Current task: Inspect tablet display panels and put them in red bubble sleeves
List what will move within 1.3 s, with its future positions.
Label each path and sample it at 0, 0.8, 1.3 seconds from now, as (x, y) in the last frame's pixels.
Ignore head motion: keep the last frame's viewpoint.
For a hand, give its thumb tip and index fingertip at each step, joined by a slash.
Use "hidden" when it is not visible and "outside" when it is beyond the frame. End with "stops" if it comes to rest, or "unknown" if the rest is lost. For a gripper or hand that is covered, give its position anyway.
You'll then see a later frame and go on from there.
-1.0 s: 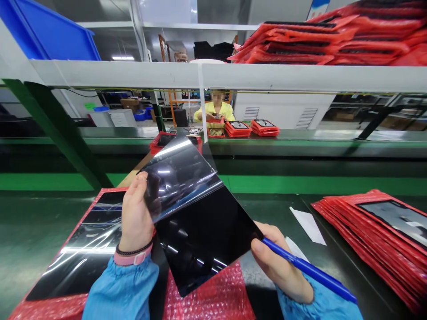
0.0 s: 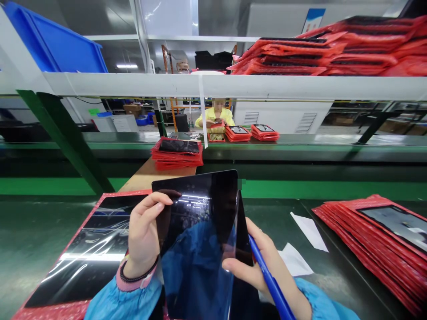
black tablet display panel with clear film: (202, 244) (210, 239) (229, 247)
blue pen: (268, 277) (278, 275) (302, 256)
left hand: (162, 202)/(168, 205) (178, 222)/(182, 227) (198, 245)/(155, 212)
right hand: (221, 262)/(222, 214) (247, 247)/(263, 240) (268, 226)/(298, 223)

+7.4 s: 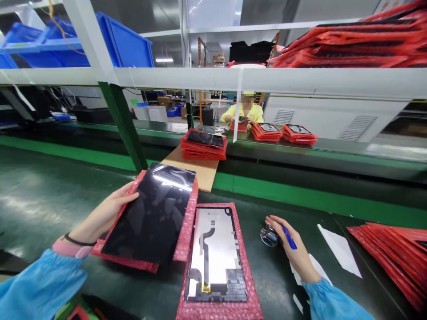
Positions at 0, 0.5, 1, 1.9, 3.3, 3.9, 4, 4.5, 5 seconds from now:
black tablet display panel with clear film: (155, 212) (135, 214) stops
black tablet display panel with clear film: (216, 252) (216, 252) (216, 252) (217, 245) (244, 204) (259, 213) (265, 213) (259, 197) (232, 177)
blue pen: (288, 236) (312, 275) (261, 269) (268, 268) (302, 243) (329, 262) (344, 267) (357, 274) (309, 270)
red bubble sleeve: (151, 222) (137, 217) stops
left hand: (144, 194)/(145, 181) (124, 194)/(122, 181) (193, 257)/(195, 243) (212, 243)/(210, 226) (215, 227)/(227, 216) (252, 251)/(275, 261) (229, 214)/(236, 215) (205, 176)/(208, 175) (180, 176)/(186, 175)
right hand: (273, 220)/(269, 216) (276, 236)/(263, 238) (230, 258)/(242, 272) (237, 249)/(242, 266) (288, 224)/(273, 199) (310, 241)/(264, 220) (323, 244)/(272, 213) (324, 237)/(293, 220) (260, 232)/(268, 201)

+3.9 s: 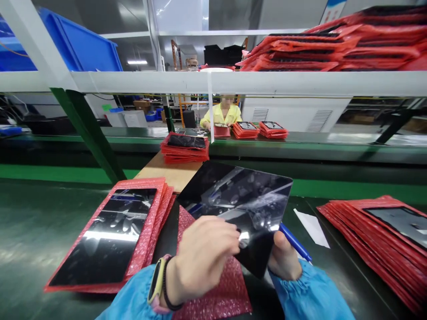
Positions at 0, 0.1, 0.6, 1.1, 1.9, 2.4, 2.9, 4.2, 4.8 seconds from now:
black tablet display panel with clear film: (237, 209) (242, 209) (236, 194) (209, 179) (202, 207) (213, 225) (215, 229) (250, 235) (253, 227)
blue pen: (295, 243) (306, 245) (315, 248) (279, 254) (323, 273) (307, 258) (276, 263) (327, 232) (306, 215)
left hand: (231, 247)/(249, 252) (208, 215)/(213, 215) (182, 180)/(186, 179) (155, 185)/(161, 182) (152, 182)/(152, 186) (168, 185)/(175, 196) (170, 192)/(181, 203) (211, 236)/(186, 203) (227, 249)/(216, 207)
right hand: (279, 227)/(243, 215) (288, 228)/(249, 207) (289, 221)/(267, 211) (237, 227)/(243, 197) (264, 232)/(255, 237) (256, 227)/(247, 219) (232, 252)/(237, 207) (287, 220)/(310, 227) (277, 207)/(293, 202)

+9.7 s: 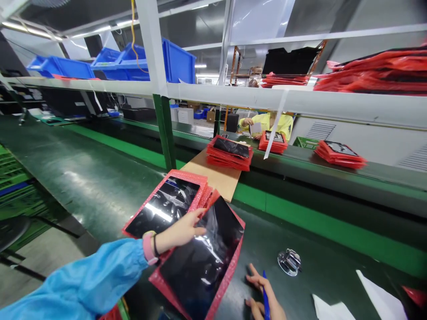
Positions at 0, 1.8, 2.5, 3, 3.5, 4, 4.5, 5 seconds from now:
black tablet display panel with clear film: (204, 258) (144, 220) (144, 220) (144, 220) (169, 215) (173, 214) (181, 226) (218, 178)
blue pen: (266, 298) hidden hidden hidden (239, 247) stops
stack of panels in red bubble sleeves: (168, 209) (168, 209) (168, 209) (168, 209) (171, 222) (174, 221) (183, 231) (218, 181)
stack of panels in red bubble sleeves: (230, 153) hidden (233, 146) (232, 142) stops

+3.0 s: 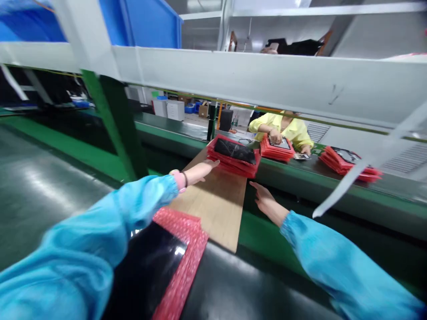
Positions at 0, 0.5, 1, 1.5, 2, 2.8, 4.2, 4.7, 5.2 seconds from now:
black tablet display panel with clear film: (147, 271) (113, 306) (117, 310) outside (217, 206) (232, 215) hidden (230, 154) hidden
stack of panels in red bubble sleeves: (160, 267) outside outside outside (216, 213) (229, 220) hidden (227, 157) hidden
left hand: (213, 156)/(213, 157) (104, 281)/(107, 305) (111, 267)/(118, 291) (122, 299)/(123, 317) unknown
right hand: (251, 180)/(249, 180) outside outside outside (236, 203)/(229, 208) (267, 239)/(259, 240) unknown

